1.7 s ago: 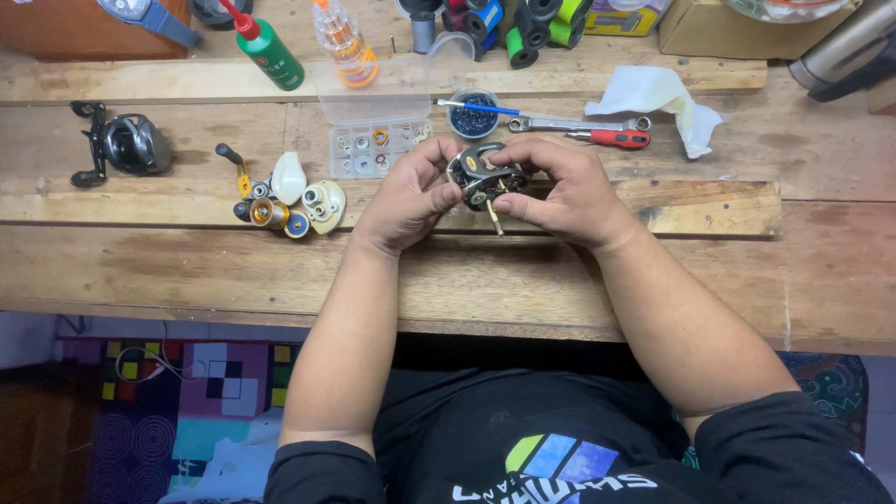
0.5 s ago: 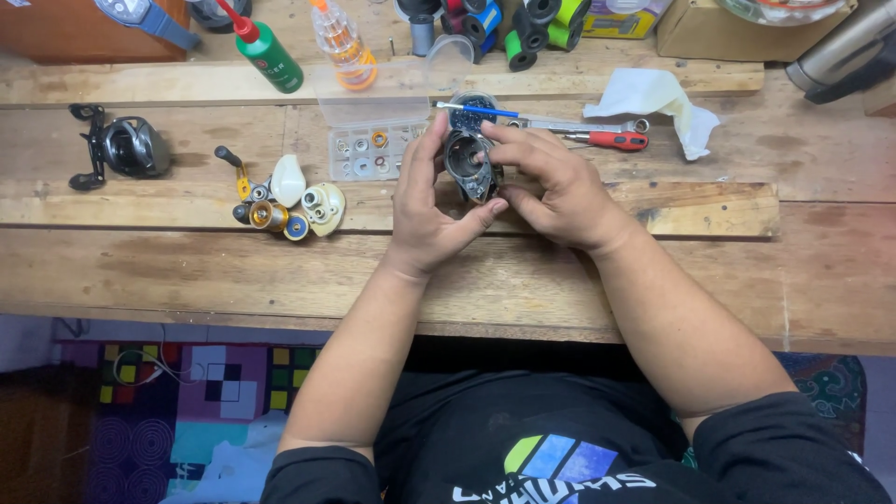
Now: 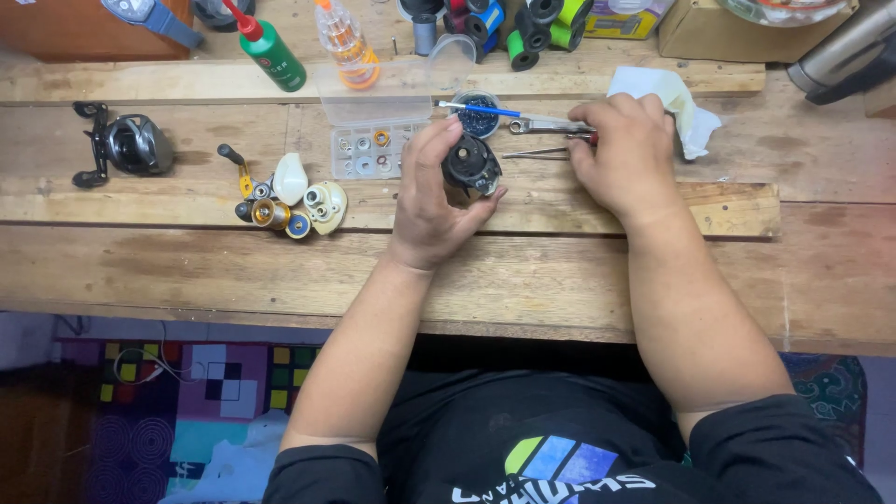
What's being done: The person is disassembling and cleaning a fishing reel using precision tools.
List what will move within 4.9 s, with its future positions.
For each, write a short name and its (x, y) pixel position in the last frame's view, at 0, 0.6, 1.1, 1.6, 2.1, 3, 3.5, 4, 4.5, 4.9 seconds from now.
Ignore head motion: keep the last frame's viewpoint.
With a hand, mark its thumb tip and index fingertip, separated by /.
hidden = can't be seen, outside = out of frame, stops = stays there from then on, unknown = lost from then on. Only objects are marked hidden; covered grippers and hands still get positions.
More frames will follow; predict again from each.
dark open fishing reel frame: (472, 168) (472, 168) (468, 161) (468, 161) (470, 162) (436, 145) (445, 151) (464, 161) (495, 172) (487, 166)
metal tweezers: (539, 153) (534, 150) (547, 129) (543, 160) (531, 171) (533, 147) (538, 154) (550, 167) stops
thin metal reel shaft: hidden hidden hidden hidden hidden hidden (488, 170) (501, 171) (529, 177) (542, 161)
left hand: (507, 187)/(458, 126) (503, 180)/(460, 127) (504, 177)/(454, 124) (506, 177)/(455, 125) (508, 179)/(456, 126) (441, 172)/(408, 102) (462, 184)/(422, 112) (497, 196)/(442, 125) (513, 207)/(494, 146) (507, 191)/(486, 155)
right hand: (576, 146)/(575, 120) (548, 157)/(546, 145) (533, 157)/(528, 137) (519, 172)/(533, 151) (511, 176)/(524, 165) (542, 159)/(531, 134) (490, 181)/(490, 164) (511, 169)/(510, 172) (540, 177)/(546, 175) (560, 159)/(564, 158)

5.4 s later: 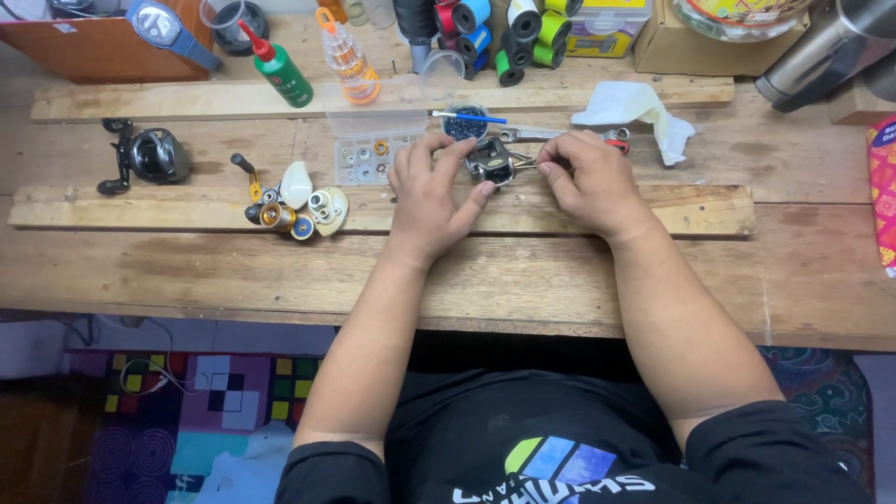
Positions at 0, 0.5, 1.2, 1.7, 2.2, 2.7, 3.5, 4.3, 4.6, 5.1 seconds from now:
thin metal reel shaft: (529, 165) (473, 209) (460, 216) (460, 214) (462, 214) (470, 210) (504, 176) (495, 198) stops
left hand: (490, 183)/(472, 146) (401, 184)/(403, 170) (436, 185)/(412, 163) (438, 188)/(418, 167) (439, 183)/(418, 167) (439, 182)/(422, 166) (476, 190)/(475, 190) (475, 191)/(480, 188) stops
right hand: (543, 164)/(544, 163) (477, 205)/(476, 207) (469, 214)/(469, 216) (474, 211)/(472, 213) (475, 209)/(473, 211) (481, 204)/(480, 206) (523, 170)/(517, 175) (514, 191)/(509, 198) stops

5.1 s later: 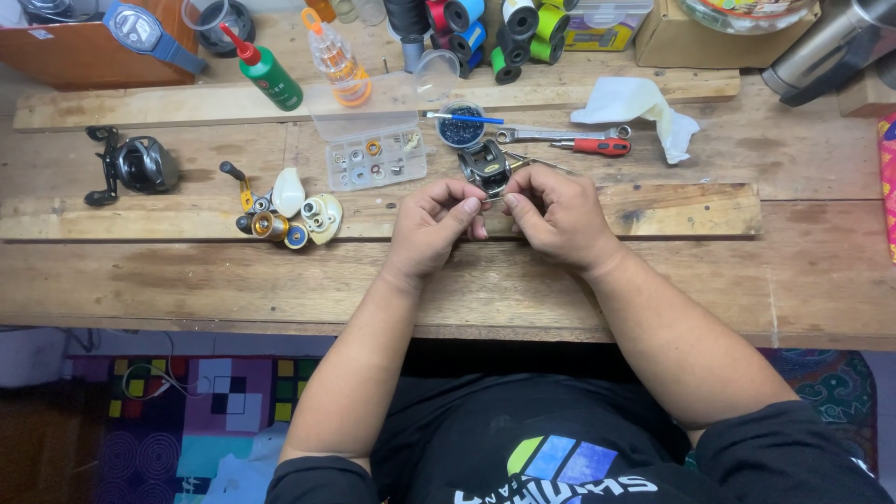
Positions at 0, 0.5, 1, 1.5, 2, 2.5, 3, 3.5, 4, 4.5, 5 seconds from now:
right hand: (510, 191)/(509, 199) (503, 194)/(505, 198) (499, 202)/(488, 199) (503, 199)/(493, 194) (502, 202)/(490, 199) stops

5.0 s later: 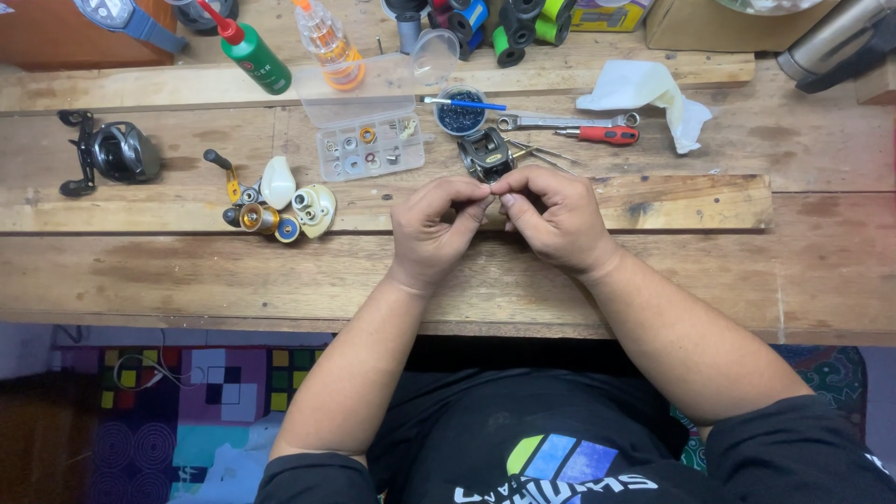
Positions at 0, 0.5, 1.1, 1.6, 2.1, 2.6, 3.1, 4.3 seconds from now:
thin metal reel shaft: (496, 195) (494, 197) (494, 198) (493, 197) (493, 196) (490, 190) (462, 245) (460, 232)
left hand: (491, 197)/(489, 193) (487, 196)/(485, 193) (486, 194)/(483, 191) (485, 195)/(482, 191) (482, 195)/(482, 190) (482, 191)/(481, 185) (407, 163)/(410, 159) (417, 168)/(424, 164)
right hand: (508, 189)/(496, 192) (504, 189)/(494, 192) (503, 196)/(493, 197) (503, 194)/(493, 195) (504, 195)/(494, 196) (510, 190)/(496, 190) (484, 252)/(468, 256) (497, 243)/(469, 236)

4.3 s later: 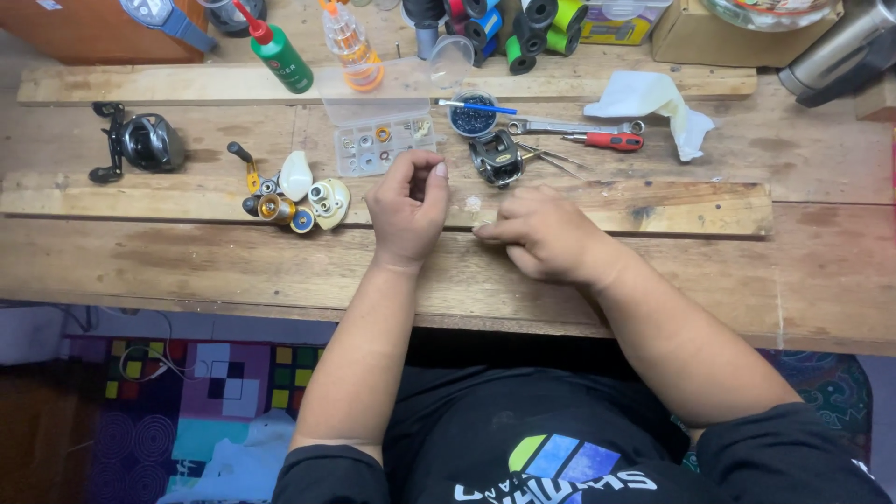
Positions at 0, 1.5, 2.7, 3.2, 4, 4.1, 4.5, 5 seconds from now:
left hand: (436, 166)/(443, 163) (445, 169)/(449, 168) (528, 224)/(533, 213) (539, 230)/(543, 209) (542, 233)/(546, 192) (542, 233)/(547, 192) (551, 231)/(550, 190) (554, 230)/(549, 187)
right hand: (508, 243)/(482, 236) (534, 214)/(537, 201) (579, 204)/(554, 184) (570, 168)/(553, 162) (552, 162)/(544, 162) (550, 164)/(542, 165) (548, 168)/(542, 169) (547, 171)/(541, 173)

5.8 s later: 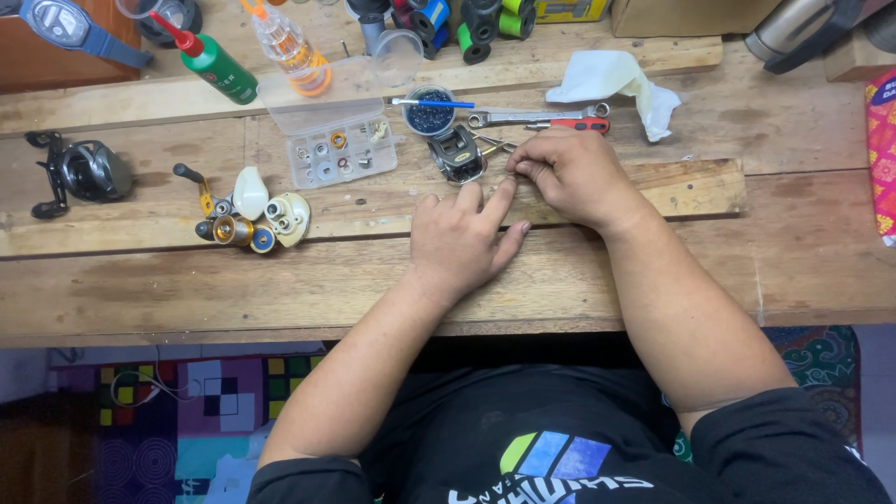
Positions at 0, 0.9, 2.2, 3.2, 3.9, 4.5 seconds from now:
left hand: (523, 225)/(514, 179) (523, 225)/(515, 182) (521, 226)/(516, 182) (518, 223)/(516, 180) (514, 229)/(515, 216) (500, 210)/(501, 207)
right hand: (516, 164)/(512, 167) (516, 163)/(511, 167) (514, 166)/(509, 170) (521, 162)/(518, 168) (551, 144)/(540, 148) (535, 182)/(527, 168)

